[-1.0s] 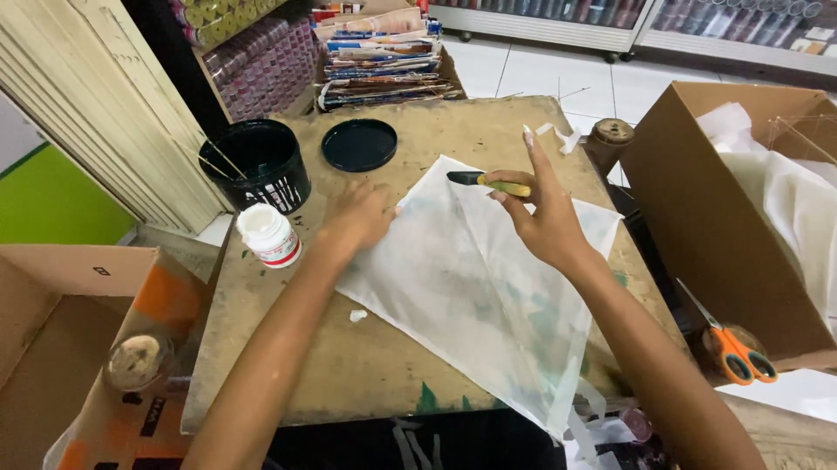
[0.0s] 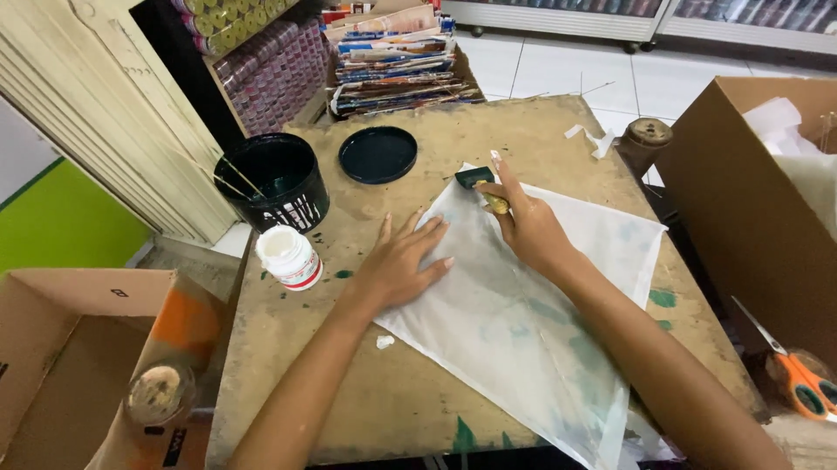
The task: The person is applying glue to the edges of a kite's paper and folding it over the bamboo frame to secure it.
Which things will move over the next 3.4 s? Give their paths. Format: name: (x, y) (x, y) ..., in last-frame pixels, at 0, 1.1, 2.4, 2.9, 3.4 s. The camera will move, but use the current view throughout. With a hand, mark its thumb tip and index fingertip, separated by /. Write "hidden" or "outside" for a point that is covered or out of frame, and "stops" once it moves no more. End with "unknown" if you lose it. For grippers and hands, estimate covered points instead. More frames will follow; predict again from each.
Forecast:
paintbrush with yellow handle: (487, 189) (471, 189) (490, 223) (507, 249) (516, 279)
left hand: (454, 260)/(448, 225) (467, 282)/(453, 230) (471, 273)/(450, 227) (474, 264)/(452, 224) (471, 257)/(450, 223)
right hand: (495, 207)/(495, 159) (474, 201)/(470, 148) (492, 235)/(492, 179) (510, 263)/(511, 204) (524, 295)/(524, 233)

